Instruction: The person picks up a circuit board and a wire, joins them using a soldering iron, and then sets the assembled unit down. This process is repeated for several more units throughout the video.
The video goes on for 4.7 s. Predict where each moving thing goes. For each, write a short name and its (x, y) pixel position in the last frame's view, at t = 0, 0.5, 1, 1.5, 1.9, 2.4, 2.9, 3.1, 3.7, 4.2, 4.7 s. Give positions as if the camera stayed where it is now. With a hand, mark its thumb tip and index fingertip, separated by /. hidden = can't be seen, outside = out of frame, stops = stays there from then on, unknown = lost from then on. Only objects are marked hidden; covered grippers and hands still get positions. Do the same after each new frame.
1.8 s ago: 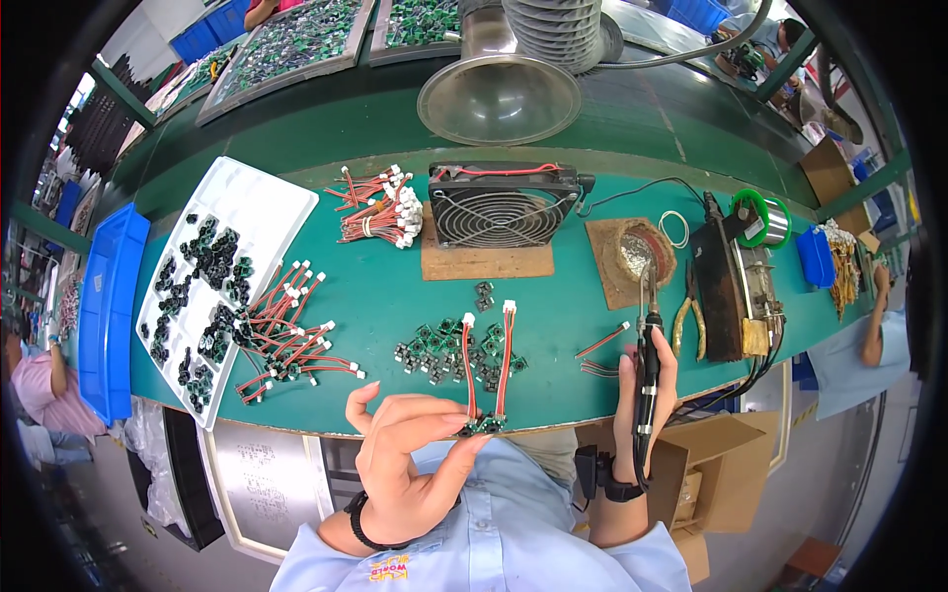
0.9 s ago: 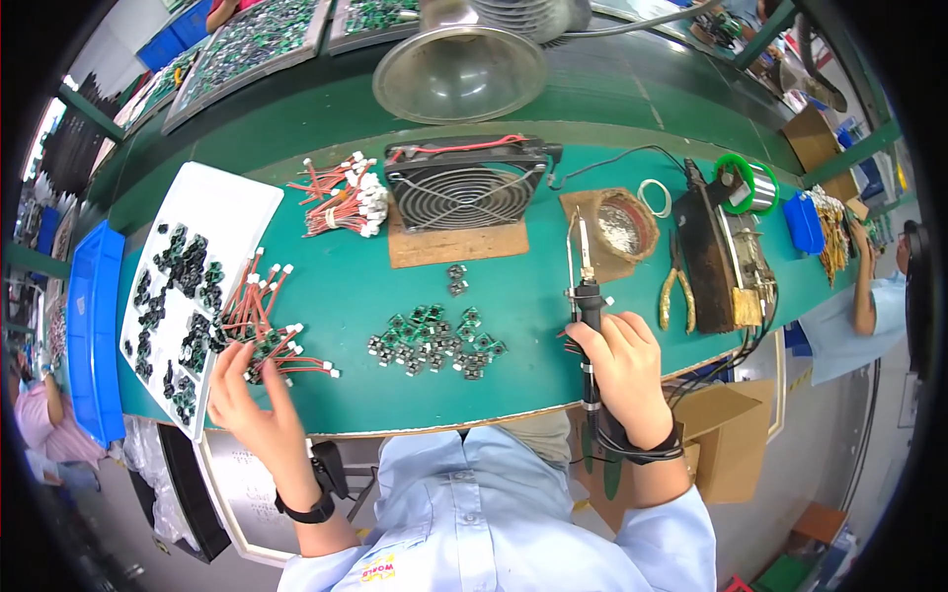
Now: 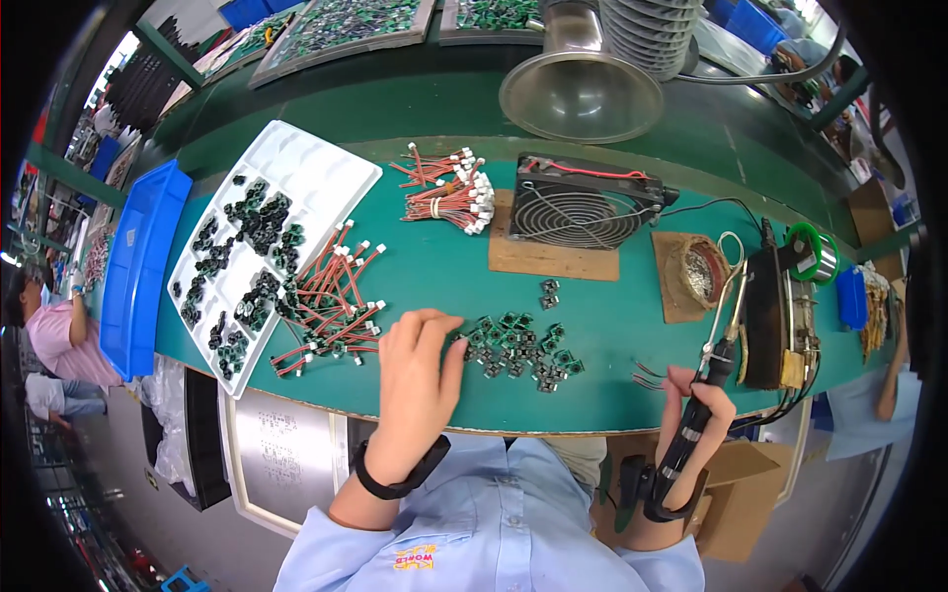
soldering iron with black handle: (711, 377) (689, 395) (667, 386) (640, 396) (608, 411) (637, 397) (623, 400) (618, 394) (608, 404) stops
small green circuit board: (458, 337) (459, 357) (474, 377) (532, 452) (536, 453) (541, 454) (546, 459) (541, 460) stops
red and black wire with white plug: hidden hidden hidden (585, 443) (559, 458) (582, 453) (572, 460) (565, 461) (548, 468) stops
left hand: (457, 346)/(454, 326) (462, 376)/(454, 358) (470, 383)/(471, 373) (536, 461)/(544, 447) (535, 466)/(547, 455) (547, 473)/(559, 442) (545, 464)/(556, 435) (537, 454)/(543, 437) (517, 459)/(543, 439) stops
right hand: (669, 390)/(701, 382) (635, 420)/(672, 409) (612, 428)/(656, 402) (582, 451)/(627, 425) (565, 460)/(590, 453) (578, 460)/(633, 425) (568, 466)/(620, 429) (559, 467)/(613, 432) (548, 470)/(599, 445) stops

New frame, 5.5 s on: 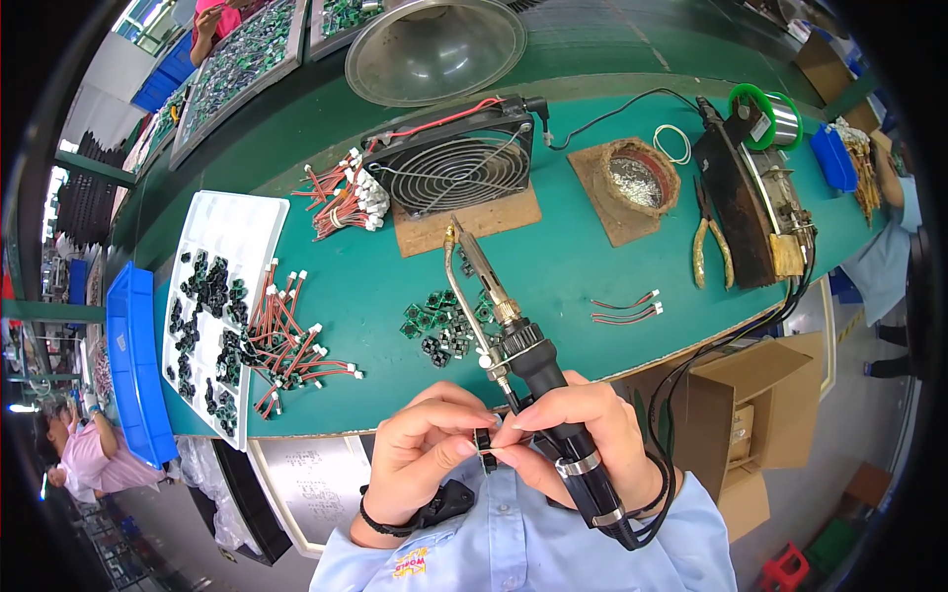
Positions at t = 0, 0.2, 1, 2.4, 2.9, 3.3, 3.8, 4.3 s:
soldering iron with black handle: (530, 360) (527, 344) (502, 326) (578, 323) (648, 283) (627, 309) (627, 382) (591, 422)
small green circuit board: (484, 448) (491, 433) hidden (481, 419) (472, 402) (465, 388) (457, 372) (459, 372)
red and black wire with white plug: (499, 448) (511, 427) hidden (518, 406) (476, 340) (469, 334) (487, 333) (495, 328)
left hand: (469, 447)/(483, 422) (483, 429)/(495, 408) (447, 402)/(457, 383) (458, 420)/(464, 415) (412, 383)/(421, 372) (409, 368)/(420, 362) (440, 370)/(440, 358) (438, 370)/(442, 363)
right hand: (499, 447)/(531, 416) (512, 426)/(537, 399) (499, 394)/(480, 383) (539, 393)/(555, 360) (604, 311)/(653, 264) (585, 343)/(642, 282) (596, 423)/(624, 356) (577, 482)/(602, 423)

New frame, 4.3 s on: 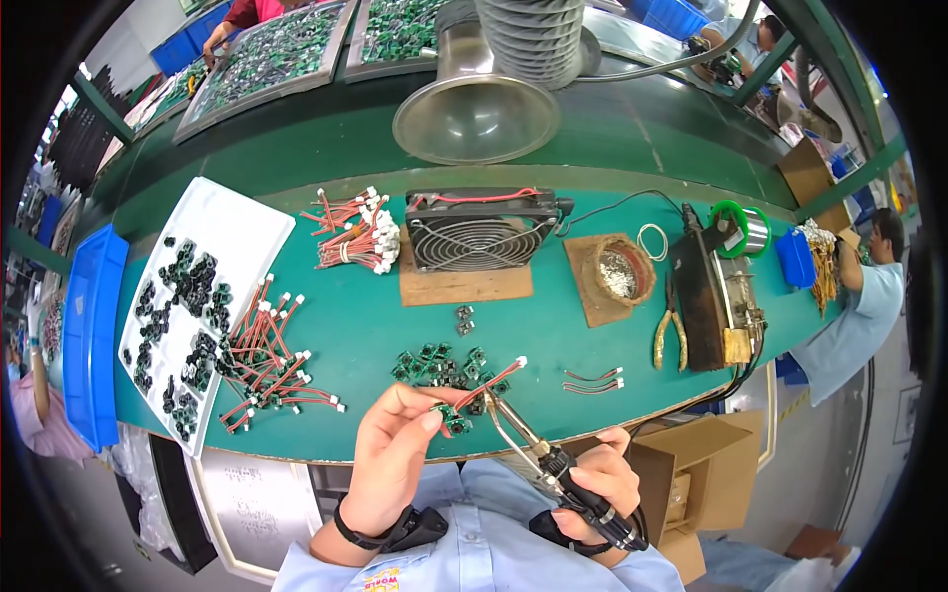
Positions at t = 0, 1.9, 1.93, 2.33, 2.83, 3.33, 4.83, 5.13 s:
soldering iron with black handle: (560, 471) (544, 486) (544, 487) (540, 491) (542, 492) (652, 391) (565, 393) (553, 400)
small green circuit board: (452, 419) (454, 420) (454, 421) (452, 420) (452, 419) (444, 435) (504, 459) (499, 461)
red and black wire with white plug: (489, 385) (491, 386) (491, 386) (488, 384) (484, 379) (500, 406) (525, 441) (511, 429)
left hand: (434, 414)/(436, 409) (447, 422)/(441, 416) (447, 421)/(441, 416) (443, 424)/(439, 416) (446, 427)/(438, 417) (426, 427)/(430, 417) (486, 465)/(497, 439) (487, 466)/(497, 448)
right hand: (545, 520)/(569, 471) (535, 526)/(554, 492) (535, 526)/(554, 492) (529, 530)/(550, 497) (531, 532)/(552, 497) (623, 399)/(658, 373) (523, 449)/(543, 432) (518, 450)/(531, 437)

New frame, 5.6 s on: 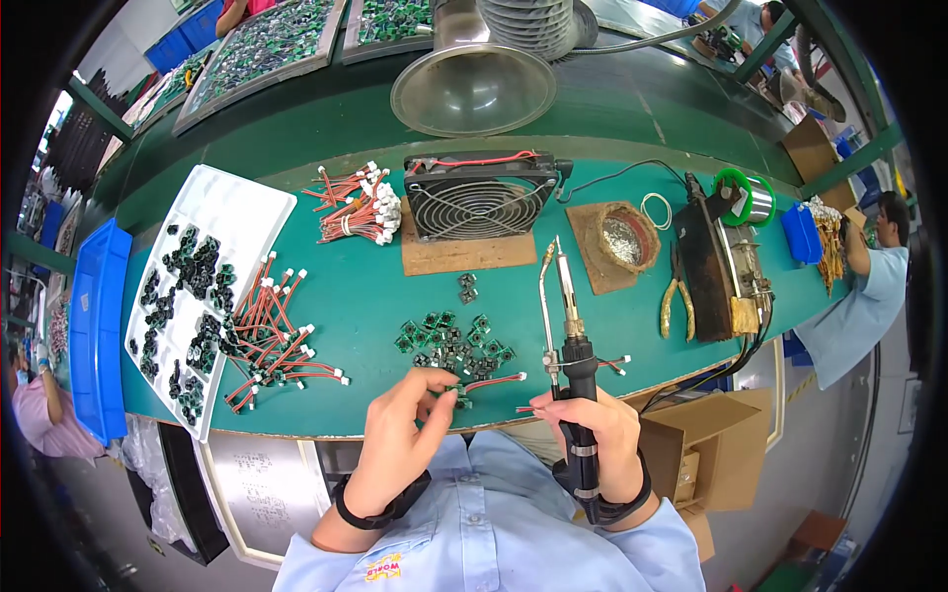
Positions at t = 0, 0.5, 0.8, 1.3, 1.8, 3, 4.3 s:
soldering iron with black handle: (579, 367) (526, 391) (530, 399) (535, 396) (552, 373) (516, 384) (513, 382)
small green circuit board: (458, 395) (438, 385) (438, 385) (438, 385) (440, 394) (455, 433) (463, 432)
red and black wire with white plug: (495, 382) (471, 375) (471, 375) (471, 375) (481, 376) (501, 420) (508, 415)
red and black wire with white plug: (532, 408) (494, 427) (496, 438) (495, 441) (515, 419) (481, 454) (495, 448)
left hand: (447, 408)/(451, 392) (480, 437)/(481, 425) (483, 444)/(484, 431) (477, 448)/(481, 441) (426, 400)/(419, 385) (437, 426)/(461, 417) (439, 433)/(461, 418)
right hand: (544, 421)/(548, 401) (515, 440)/(508, 424) (511, 456)/(506, 437) (514, 452)/(511, 433) (513, 420)/(540, 397) (474, 465)/(494, 441) (483, 459)/(502, 429)

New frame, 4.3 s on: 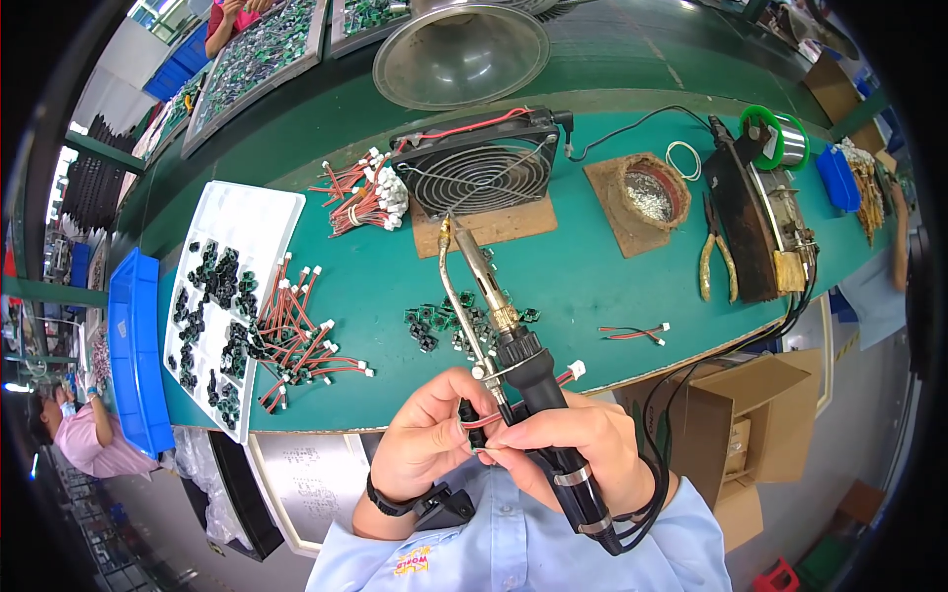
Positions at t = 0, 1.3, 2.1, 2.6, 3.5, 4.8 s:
soldering iron with black handle: (527, 367) (532, 369) (524, 368) (575, 331) (578, 444) (580, 444)
small green circuit board: (472, 425) (487, 425) (483, 420) (482, 409) (433, 362) (435, 367)
red and black wire with white plug: (523, 404) (535, 405) (526, 380) (515, 367) (521, 329) (524, 330)
red and black wire with white plug: (490, 448) (503, 449) (505, 423) (509, 403) (469, 325) (470, 324)
left hand: (454, 424)/(480, 406) (468, 427)/(484, 406) (473, 418)/(470, 400) (478, 398)/(477, 398) (450, 364)/(428, 373) (456, 371)/(437, 378)
right hand: (502, 450)/(511, 422) (503, 455)/(524, 429) (523, 438)/(511, 410) (532, 407)/(557, 371) (569, 489)/(587, 448) (571, 489)/(589, 448)

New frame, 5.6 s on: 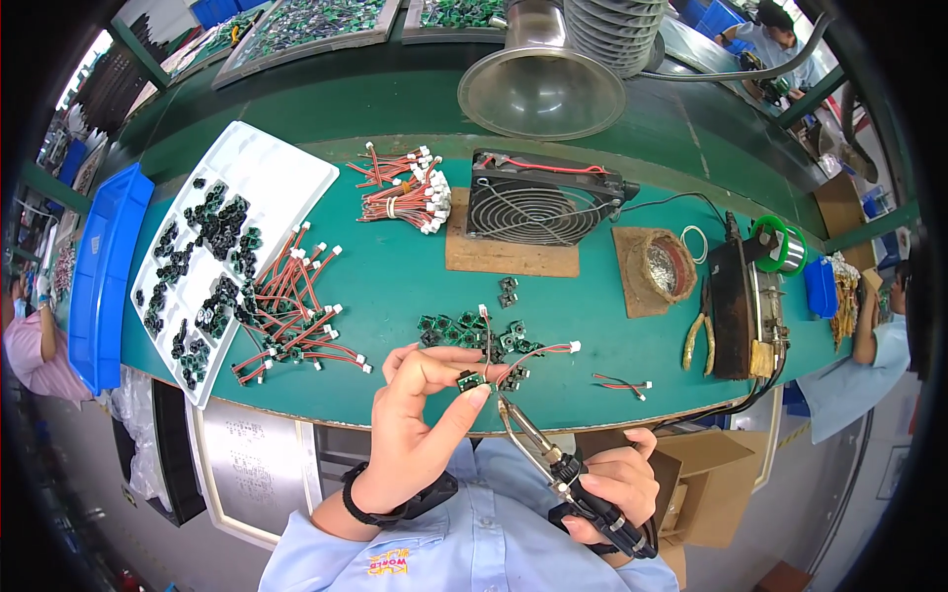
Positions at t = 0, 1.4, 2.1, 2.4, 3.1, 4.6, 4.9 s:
soldering iron with black handle: (569, 475) (650, 380) (668, 350) (573, 409) (570, 414) (626, 380) (598, 367)
small green circuit board: (476, 382) (280, 316) (311, 329) stops
red and black wire with white plug: (539, 351) (324, 295) (344, 294) stops
red and black wire with white plug: (487, 336) (305, 287) (322, 284) stops
red and black wire with white plug: (621, 383) (608, 382) (597, 360) (534, 441) (529, 444) (561, 435) (537, 438)
left hand: (476, 391)/(457, 389) (278, 319)/(268, 312) (450, 430)/(448, 408) (518, 451)/(521, 436) (513, 453)/(517, 447) (512, 425)/(517, 410) (506, 432)/(514, 414)
right hand: (556, 524)/(583, 478) (621, 403)/(633, 392) (631, 366)/(643, 361) (554, 449)/(562, 436) (543, 457)/(549, 437) (564, 434)/(612, 410) (538, 440)/(583, 409)

